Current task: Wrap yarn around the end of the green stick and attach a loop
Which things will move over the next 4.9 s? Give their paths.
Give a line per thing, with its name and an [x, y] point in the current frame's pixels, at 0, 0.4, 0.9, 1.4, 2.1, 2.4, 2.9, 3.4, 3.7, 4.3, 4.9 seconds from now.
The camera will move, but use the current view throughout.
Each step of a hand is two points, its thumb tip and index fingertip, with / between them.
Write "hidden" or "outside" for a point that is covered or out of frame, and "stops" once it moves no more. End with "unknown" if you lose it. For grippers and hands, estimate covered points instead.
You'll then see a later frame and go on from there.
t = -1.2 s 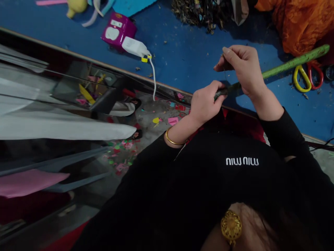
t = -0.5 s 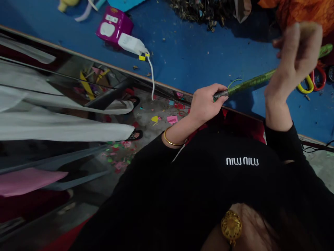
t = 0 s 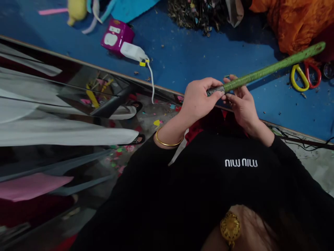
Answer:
long green stick: [266, 70] [266, 70] [266, 71] [268, 72] [267, 73] [267, 73] [264, 77] [266, 71] stops
thin green yarn: [224, 89] [224, 97] [225, 93] [226, 98] [221, 83] [219, 81] [224, 80] [222, 89] [223, 93] [225, 97] [225, 99]
left hand: [219, 92]/[223, 88] [219, 93]/[222, 89] [217, 96]/[221, 90] [221, 98]/[224, 92] [219, 100]/[220, 93] [217, 101]/[220, 88] [220, 101]/[223, 94] [218, 94]/[220, 87] [218, 94]/[222, 87] [220, 99]/[222, 92] [219, 97]/[222, 91]
right hand: [224, 93]/[227, 83] [224, 101]/[225, 111] [240, 88]/[233, 101] [235, 98]/[231, 110] [215, 61]/[218, 79] [210, 64]/[212, 77] [272, 32]/[262, 52] [236, 92]/[239, 86] [218, 92]/[219, 97] [240, 85]/[232, 98] [233, 99]/[230, 111]

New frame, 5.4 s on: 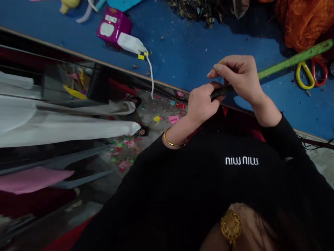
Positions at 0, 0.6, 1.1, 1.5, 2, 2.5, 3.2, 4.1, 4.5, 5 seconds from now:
thin green yarn: [222, 81] [226, 76] [222, 81] [220, 72] [224, 89] [228, 95] [227, 91] [228, 98] [230, 90] [223, 84]
right hand: [212, 62]/[212, 78] [228, 57]/[229, 76] [214, 59]/[217, 74] [219, 54]/[220, 66] [231, 93]/[233, 83] [234, 96]/[231, 101] [233, 95]/[230, 106] [233, 101]/[230, 113] [237, 93]/[233, 104] [221, 75]/[224, 84]

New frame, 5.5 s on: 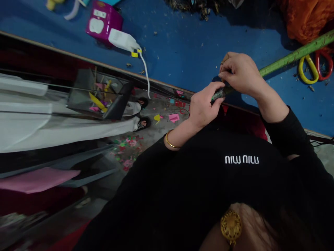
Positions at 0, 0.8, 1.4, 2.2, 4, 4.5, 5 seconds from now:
long green stick: [276, 66] [275, 66] [278, 64] [275, 63] [263, 63] [263, 60] [263, 58]
thin green yarn: [222, 81] [225, 91] [228, 92] [224, 103] [219, 84] [216, 79] [215, 72]
left hand: [219, 99]/[224, 87] [222, 98]/[224, 90] [223, 95]/[225, 88] [219, 92]/[223, 85] [214, 86]/[218, 80] [211, 81]/[215, 74] [213, 81]/[211, 58]
right hand: [220, 74]/[226, 81] [235, 99]/[234, 98] [226, 90]/[231, 99] [231, 106]/[233, 111] unknown

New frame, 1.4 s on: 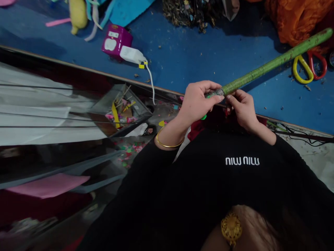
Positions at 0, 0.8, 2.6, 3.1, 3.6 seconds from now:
long green stick: [270, 66] [268, 65] [257, 66] [257, 63] [257, 61]
thin green yarn: [224, 94] [222, 105] [217, 88] [215, 84] [213, 77]
left hand: [221, 98]/[222, 91] [217, 95]/[220, 88] [213, 90]/[216, 84] [210, 86]/[214, 79] [212, 86]/[209, 65]
right hand: [222, 93]/[229, 101] [229, 108]/[231, 112] unknown

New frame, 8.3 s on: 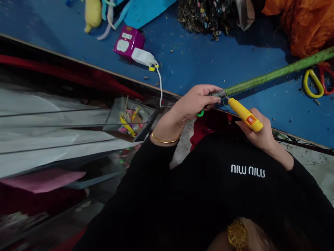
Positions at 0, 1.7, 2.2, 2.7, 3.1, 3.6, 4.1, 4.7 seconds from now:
long green stick: [274, 75] [271, 78] [274, 76] [276, 77] [278, 77] [276, 79] [274, 80] [271, 83]
thin green yarn: [225, 102] [223, 103] [227, 102] [233, 101] [231, 103] [228, 103] [230, 94] [225, 91]
left hand: [219, 101]/[225, 93] [221, 104]/[225, 97] [222, 104]/[228, 97] [223, 105]/[224, 97] [220, 101]/[222, 95] [224, 103]/[226, 93] [223, 104]/[222, 98] [224, 106]/[222, 101]
right hand: [235, 121]/[246, 122] [330, 67]/[328, 74] [221, 105]/[224, 108] [240, 108]/[240, 115] [238, 113]/[236, 120] [230, 114]/[226, 118] [233, 91]/[229, 97] [221, 87]/[225, 93]

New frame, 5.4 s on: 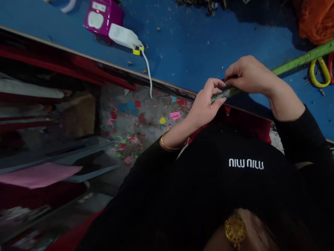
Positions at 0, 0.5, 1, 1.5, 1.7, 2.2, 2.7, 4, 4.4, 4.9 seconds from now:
long green stick: [278, 71] [279, 71] [280, 70] [285, 65] [288, 66] [289, 65] [284, 68] [276, 50] [272, 50] [265, 53]
thin green yarn: [227, 87] [229, 89] [229, 91] [225, 92] [227, 92] [228, 94] [225, 95] [212, 76] [211, 78] [208, 78]
scissors with yellow and red handles: [325, 68] [325, 68] [325, 68] [325, 68] [325, 68] [325, 68] [327, 66] [309, 104] [281, 102] [250, 100]
left hand: [223, 101]/[225, 88] [222, 100]/[228, 91] [222, 98]/[226, 93] [224, 97]/[226, 93] [226, 97]/[226, 94] [226, 98]/[225, 97] [225, 96]/[225, 94] [208, 83]/[211, 74] [207, 84]/[211, 75] [205, 81]/[209, 74]
right hand: [224, 82]/[230, 87] [223, 85]/[227, 88] [229, 56]/[225, 60] [266, 89]/[260, 90] [246, 99]/[241, 90] [235, 106]/[226, 92] [301, 93]/[312, 81] [299, 118]/[314, 100] [266, 124]/[278, 95] [249, 126]/[247, 99]

